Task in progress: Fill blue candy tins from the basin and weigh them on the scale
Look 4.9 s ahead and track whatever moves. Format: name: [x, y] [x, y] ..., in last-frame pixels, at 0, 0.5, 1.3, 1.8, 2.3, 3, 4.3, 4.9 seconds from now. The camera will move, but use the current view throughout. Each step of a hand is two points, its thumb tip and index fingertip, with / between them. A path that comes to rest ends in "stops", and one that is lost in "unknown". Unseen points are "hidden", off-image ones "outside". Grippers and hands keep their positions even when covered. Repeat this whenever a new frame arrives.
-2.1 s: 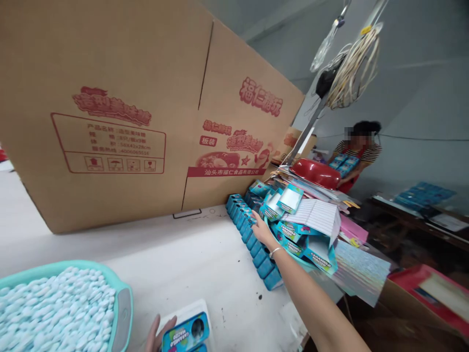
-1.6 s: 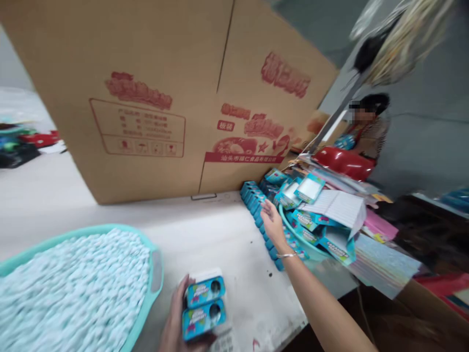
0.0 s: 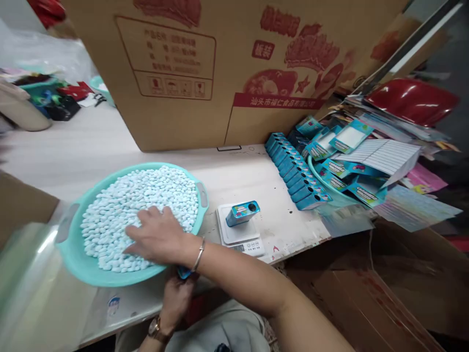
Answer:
blue candy tin: [185, 273] [195, 260] [200, 260] stops
handful of pale blue candies: hidden [156, 199] [306, 206] [284, 199] [270, 190] [294, 196] [281, 190] [305, 199]
left hand: [197, 267]/[195, 261] [197, 280]/[185, 257] [216, 246]/[215, 217] [247, 217]/[247, 192] [254, 214]/[256, 201] [249, 215]/[244, 189] [256, 223]/[252, 211] [248, 218]/[244, 199]
right hand: [122, 253]/[130, 231] [151, 185]/[146, 188] [308, 194]/[306, 194] [287, 186]/[286, 188] [277, 172]/[272, 179] [294, 184]/[296, 187] [285, 175]/[284, 180] [307, 185]/[307, 189]

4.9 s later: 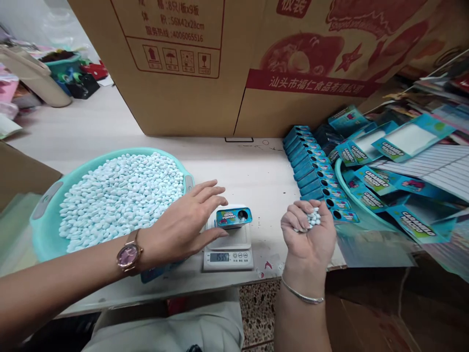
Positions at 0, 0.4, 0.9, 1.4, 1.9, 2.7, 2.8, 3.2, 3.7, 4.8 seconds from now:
blue candy tin: [233, 217] [233, 217] [233, 217] [233, 217] [233, 217] [268, 207] [276, 217] [270, 217] [244, 218] [243, 221]
handful of pale blue candies: [312, 219] [315, 235] [275, 201] [278, 199] [311, 238] [283, 218] [284, 216] [274, 218] [285, 224] [300, 235]
left hand: [225, 231]/[227, 206] [237, 234]/[240, 187] [237, 230]/[240, 198] [231, 231]/[236, 197] [228, 230]/[233, 197] [261, 216]/[264, 210] [270, 220]/[273, 214] [265, 217]/[265, 217] [236, 221]/[240, 214] [219, 232]/[223, 193]
right hand: [319, 201]/[318, 206] [323, 221]/[323, 226] [286, 180]/[279, 188] [285, 180]/[282, 187] [315, 225]/[317, 229] [297, 207]/[290, 210] [295, 203]/[289, 207] [284, 205]/[283, 207] [291, 210]/[291, 214] [306, 220]/[304, 225]

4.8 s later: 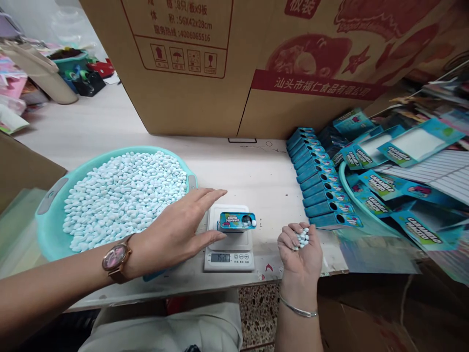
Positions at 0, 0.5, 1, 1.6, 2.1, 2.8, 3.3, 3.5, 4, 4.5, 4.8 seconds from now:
blue candy tin: [237, 222] [237, 222] [237, 222] [237, 222] [237, 222] [243, 207] [277, 142] [284, 140] [282, 144] stops
blue candy tin: [161, 272] [161, 272] [161, 272] [161, 272] [161, 272] [161, 272] [161, 272] [161, 272] [161, 272] [192, 271] [205, 256]
handful of pale blue candies: [303, 238] [293, 215] [284, 209] [297, 227] [305, 239] [303, 240] [301, 233] [303, 237] [307, 247] [301, 269] [298, 261]
left hand: [222, 232]/[227, 193] [244, 237]/[261, 223] [278, 216]/[273, 217] [254, 216]/[251, 218] [246, 203]/[241, 186] [251, 196]/[252, 190] [283, 128]/[277, 131] [292, 127]/[286, 131] [239, 223]/[242, 190] [165, 276]/[204, 247] [231, 231]/[263, 208]
right hand: [310, 223]/[308, 228] [305, 199]/[298, 204] [293, 190]/[290, 195] [309, 213]/[311, 215] [316, 228]/[319, 228] [312, 226]/[313, 230] [310, 224]/[304, 227] unknown

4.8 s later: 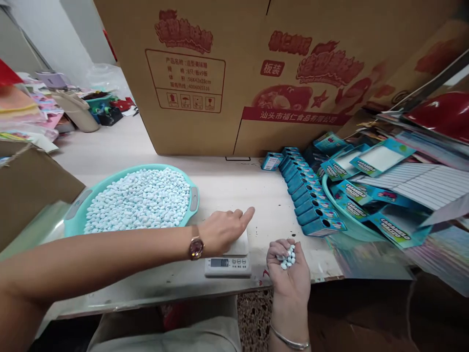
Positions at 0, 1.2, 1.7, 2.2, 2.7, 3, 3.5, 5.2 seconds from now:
blue candy tin: [206, 252] [233, 223] [236, 226] [232, 225] stops
handful of pale blue candies: [287, 257] [261, 210] [251, 208] [289, 223] [296, 241] [288, 237] [284, 236] hidden
left hand: [228, 230]/[254, 210] [235, 232]/[236, 208] [238, 226]/[237, 216] [210, 234]/[207, 204] [203, 227]/[215, 210] [220, 220]/[231, 224] [229, 219]/[231, 225] [282, 246]/[272, 247]
right hand: [294, 240]/[294, 245] [269, 194]/[263, 200] [261, 192]/[253, 198] [296, 211]/[291, 214] [301, 229]/[299, 234] [293, 225]/[290, 231] [289, 223]/[286, 229] unknown

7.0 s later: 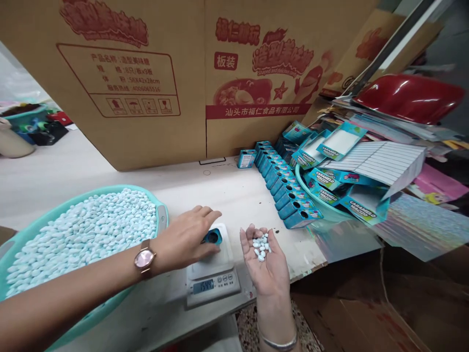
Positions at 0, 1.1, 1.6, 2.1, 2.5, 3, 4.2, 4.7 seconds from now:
blue candy tin: [211, 238] [245, 167] stops
handful of pale blue candies: [261, 246] hidden [132, 211] hidden hidden hidden hidden hidden
left hand: [217, 245]/[220, 226] [236, 153]/[235, 159] unknown

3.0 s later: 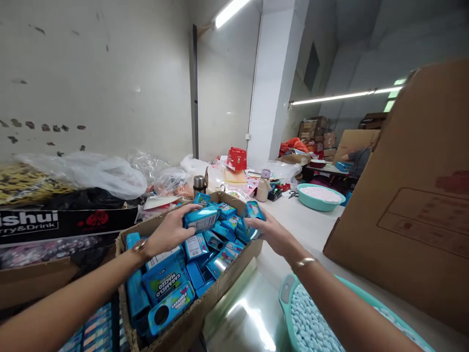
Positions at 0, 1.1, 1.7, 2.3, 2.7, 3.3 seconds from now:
pair of blue candy tins: [254, 218] outside outside [327, 309] [369, 351] [374, 324]
blue candy tin: [202, 216] outside outside hidden hidden hidden
left hand: [196, 230]/[203, 210] outside outside [336, 337]/[354, 329] outside/[376, 338] outside/[367, 302]

